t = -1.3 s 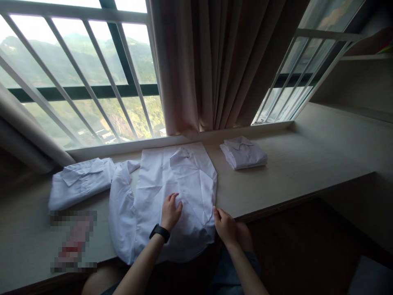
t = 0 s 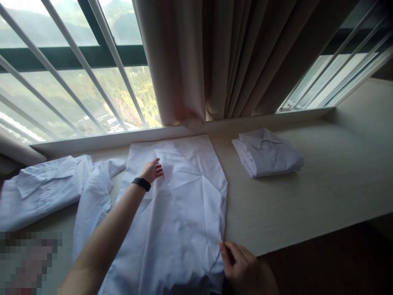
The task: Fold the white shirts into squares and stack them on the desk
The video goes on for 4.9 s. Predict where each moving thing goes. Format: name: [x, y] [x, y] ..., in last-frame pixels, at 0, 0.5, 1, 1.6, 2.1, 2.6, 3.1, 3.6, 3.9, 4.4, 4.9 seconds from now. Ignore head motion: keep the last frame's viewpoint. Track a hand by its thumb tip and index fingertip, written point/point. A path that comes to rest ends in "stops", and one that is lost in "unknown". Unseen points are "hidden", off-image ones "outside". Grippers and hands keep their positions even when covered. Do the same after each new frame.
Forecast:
white long-sleeved shirt: [171, 213] [159, 225] [160, 229] [161, 223] [164, 220] [162, 219] [162, 216] [159, 217] [157, 220] [160, 220] [161, 220]
left hand: [161, 158]/[162, 161] [204, 243]/[203, 236] [216, 258]/[207, 263] [198, 235]/[190, 239] [179, 198]/[179, 186] [176, 204]/[174, 190] [176, 207]/[177, 197] [177, 209]/[180, 197] [178, 208]/[180, 199] [178, 211]/[179, 202] [221, 266]/[221, 239]
right hand: [222, 246]/[221, 248] [227, 247]/[228, 255] [225, 230]/[226, 231] [221, 199]/[224, 192] [205, 182]/[204, 176] [198, 174]/[199, 173] [174, 156]/[175, 155] [195, 158]/[195, 155] [226, 202]/[228, 191] [225, 200]/[223, 199] [228, 197]/[227, 197]

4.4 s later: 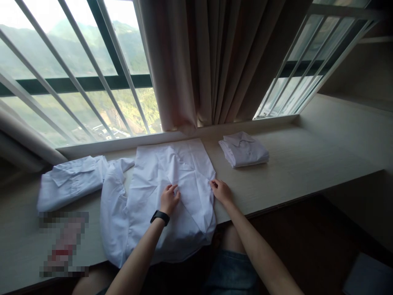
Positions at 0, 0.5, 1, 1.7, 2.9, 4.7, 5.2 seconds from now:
white long-sleeved shirt: [165, 198] [165, 198] [165, 200] [167, 200] [165, 207] stops
left hand: [177, 191]/[178, 186] [208, 222]/[208, 206] [213, 225]/[213, 207] [179, 224]/[182, 209] [70, 219]/[88, 207] outside outside
right hand: [212, 183]/[211, 184] [215, 182]/[214, 183] [214, 182]/[214, 182] [191, 208]/[192, 195] [193, 209]/[193, 197] stops

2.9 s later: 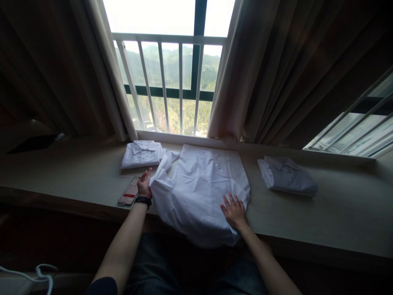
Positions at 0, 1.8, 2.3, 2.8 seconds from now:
left hand: [148, 172]/[156, 170] [118, 168]/[115, 164] [86, 163]/[89, 160] [139, 142]/[138, 133]
right hand: [223, 206]/[224, 196] [225, 208]/[226, 197] [225, 208]/[226, 197] [210, 198]/[212, 184]

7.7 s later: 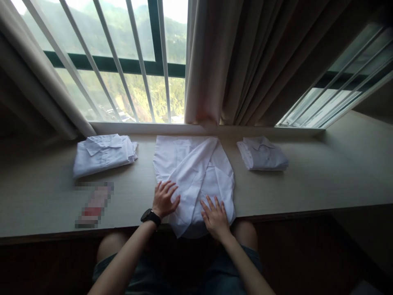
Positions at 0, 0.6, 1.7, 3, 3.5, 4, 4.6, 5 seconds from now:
left hand: [179, 197]/[180, 188] [178, 228]/[184, 226] [180, 217]/[183, 204] [195, 197]/[200, 184] [196, 196]/[200, 183] [197, 199]/[198, 187] [201, 215]/[203, 214] [201, 213]/[203, 212]
right hand: [204, 213]/[201, 201] [233, 216]/[233, 219] [188, 204]/[188, 192] [198, 149]/[199, 145] [208, 140]/[210, 139] [216, 192]/[213, 191] [204, 224]/[205, 218] [205, 217]/[203, 216]

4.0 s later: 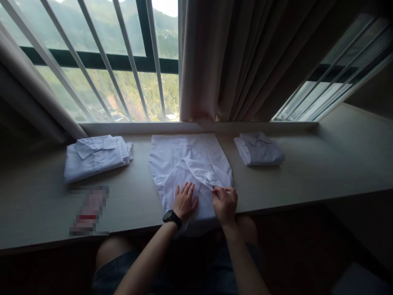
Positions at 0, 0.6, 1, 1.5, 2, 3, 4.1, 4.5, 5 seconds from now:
white long-sleeved shirt: [192, 180] [196, 186] stops
left hand: [197, 199]/[197, 187] [201, 215]/[203, 214] [201, 214]/[203, 212] [199, 211]/[201, 211] [201, 208]/[200, 202] [206, 219]/[213, 212] [206, 223]/[204, 218] [206, 228]/[200, 218] [205, 223]/[206, 223]
right hand: [215, 191]/[213, 191] [205, 224]/[206, 219] [205, 218]/[203, 216] [205, 224]/[199, 220] [210, 221]/[207, 219] [212, 219]/[212, 205] [216, 224]/[218, 219] [217, 227]/[220, 224] [213, 225]/[213, 220]

